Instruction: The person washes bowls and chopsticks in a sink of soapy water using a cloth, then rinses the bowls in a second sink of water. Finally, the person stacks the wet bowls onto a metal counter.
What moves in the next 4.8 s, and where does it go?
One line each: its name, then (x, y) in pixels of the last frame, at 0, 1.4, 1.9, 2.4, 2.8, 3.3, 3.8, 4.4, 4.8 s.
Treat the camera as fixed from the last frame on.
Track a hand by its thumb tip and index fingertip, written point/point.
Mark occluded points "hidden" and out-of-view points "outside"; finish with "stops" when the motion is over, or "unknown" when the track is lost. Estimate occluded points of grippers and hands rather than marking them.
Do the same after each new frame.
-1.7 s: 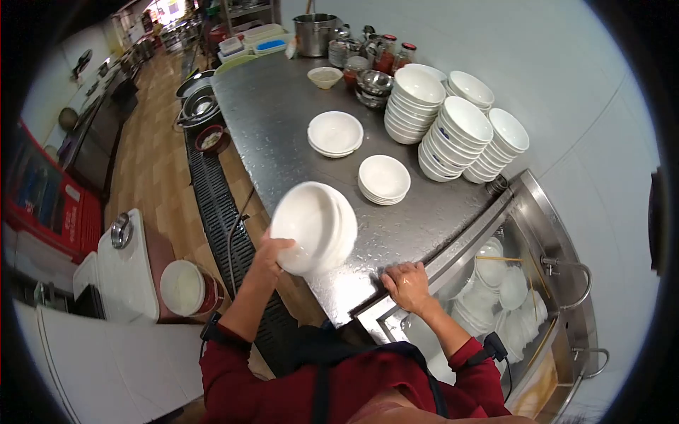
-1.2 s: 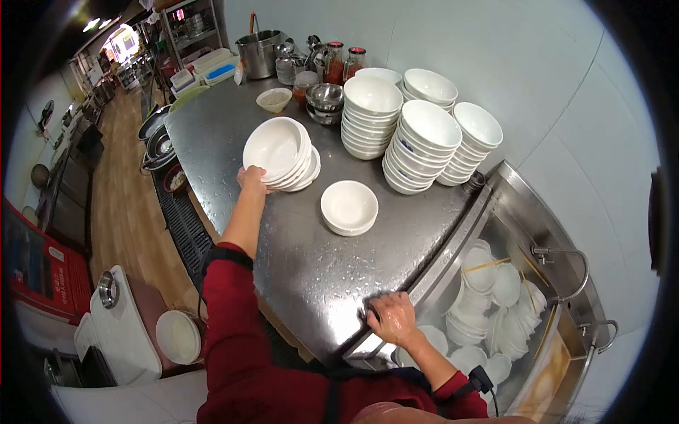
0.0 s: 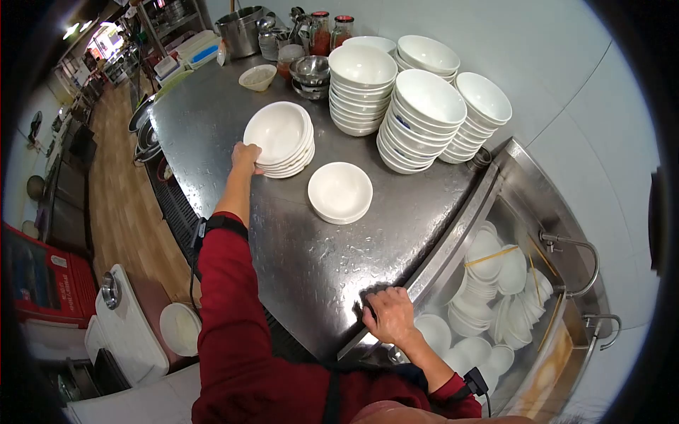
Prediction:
stack of white bowls: (278, 137) (283, 137) (284, 140) (291, 139) (255, 150) (231, 203) (235, 178) (287, 142) (287, 146)
left hand: (258, 150)/(249, 147) (258, 138)/(257, 140) (256, 136)/(259, 133) (253, 137)/(257, 128) (228, 152)/(242, 144) (216, 205)/(229, 199) (213, 174)/(223, 169) (258, 135)/(266, 125) (259, 137)/(259, 130)
right hand: (368, 310)/(372, 301) (352, 250)/(358, 236) (289, 135)/(300, 144) (294, 135)/(298, 140) (248, 128)/(275, 133) (243, 161)/(256, 159) (305, 139)/(310, 135) (319, 121)/(315, 143) (309, 120)/(313, 147)

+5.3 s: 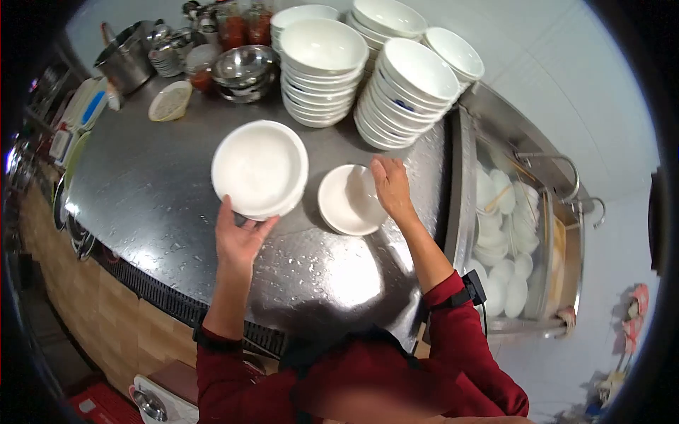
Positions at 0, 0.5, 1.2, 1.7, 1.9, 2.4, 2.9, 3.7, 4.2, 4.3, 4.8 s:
white bowl: hidden hidden (488, 251) (497, 254) (494, 253) (488, 267) (491, 277) (513, 256) (507, 237) (525, 243) (513, 271)
white bowl: hidden hidden hidden hidden (522, 243) (522, 243) (522, 243) (526, 242) (513, 240) (515, 242) (534, 254)
left hand: (229, 198)/(241, 195) (310, 196)/(302, 197) (485, 251)/(480, 242) (493, 264)/(487, 257) (497, 265)/(491, 260) (489, 281)/(484, 278) (498, 286)/(493, 278) (506, 247)/(516, 239) (500, 240)/(503, 222) (517, 247)/(528, 228) (513, 266)/(506, 259)
right hand: (374, 164)/(375, 159) (464, 237)/(468, 226) (496, 258)/(495, 253) (505, 258)/(501, 260) (500, 247)/(495, 251) (495, 257)/(487, 256) (497, 270)/(500, 249) (530, 252)/(530, 245) (527, 250)/(526, 248) (532, 247)/(531, 247) (558, 270)/(559, 263)

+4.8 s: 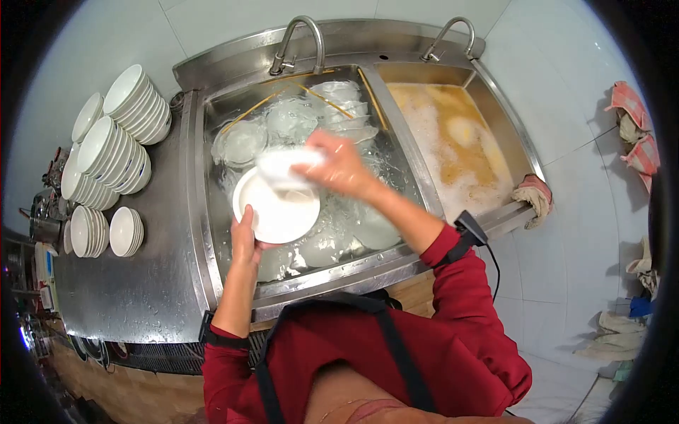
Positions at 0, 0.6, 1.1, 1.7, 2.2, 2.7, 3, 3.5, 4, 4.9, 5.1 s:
white bowl: (276, 208) (282, 232) hidden hidden hidden (274, 241) hidden hidden hidden (270, 225) (271, 224)
white bowl: (290, 167) (283, 216) (277, 234) (273, 236) (278, 235) (278, 232) (276, 250) (275, 258) (270, 250) (262, 236) (263, 238)
white bowl: (350, 127) (350, 127) (350, 127) (340, 114) (340, 138) (324, 129) (264, 201) (266, 221) (282, 218) (247, 237) (247, 238)
left hand: (251, 207)/(254, 202) (250, 228)/(259, 221) (263, 257)/(257, 236) (255, 256)/(250, 237) (260, 258)/(250, 235) (260, 255)/(254, 233) (264, 253)/(257, 231) (242, 244)/(252, 238) (238, 237)/(254, 223) (248, 250)/(252, 240) (245, 249)/(251, 237)
right hand: (300, 167)/(310, 153) (303, 199)/(302, 192) (336, 125)/(339, 123) (340, 136)/(341, 132) (352, 123)/(357, 127) (333, 98)/(339, 110) (255, 226)/(268, 208) (283, 194)/(285, 178) (302, 201)/(295, 196) (357, 147)/(360, 141) (355, 135)/(358, 136)

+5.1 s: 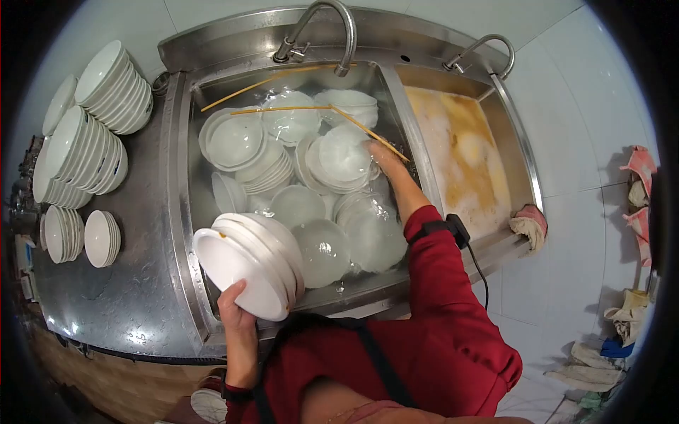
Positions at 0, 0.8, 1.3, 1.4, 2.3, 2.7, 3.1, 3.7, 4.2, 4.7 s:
white bowl: (267, 251) (261, 250) (279, 250) (283, 248) hidden hidden hidden hidden hidden (141, 320)
white bowl: (256, 260) (252, 260) (269, 255) (272, 253) hidden hidden hidden hidden hidden (134, 317)
white bowl: (242, 272) (240, 272) (251, 262) (252, 261) hidden hidden hidden hidden (260, 293) (126, 316)
white bowl: (348, 112) (330, 110) (344, 118) (341, 125) (259, 246) (252, 246) (242, 257) (254, 292) (221, 332) (112, 322)
white bowl: (346, 99) (346, 99) (346, 99) (346, 99) (346, 99) (345, 106) (347, 112) (258, 266) (223, 266) (106, 308)
left hand: (240, 282)/(244, 264) (236, 286)/(236, 268) (248, 291)/(243, 262) (248, 290)/(242, 260) (238, 256)/(245, 241) (232, 261)/(237, 246) (228, 256)/(233, 239) (246, 260)/(248, 243) (201, 280)/(216, 257) (112, 327)/(118, 314)
right hand: (363, 144)/(366, 144) (340, 115)/(348, 113) (368, 92)/(370, 106) (364, 99)/(370, 111) (331, 143)/(333, 138) (350, 133)/(350, 128) (357, 90)/(359, 99) (304, 277)/(317, 265) (283, 345)/(258, 313) (286, 228)/(274, 210)

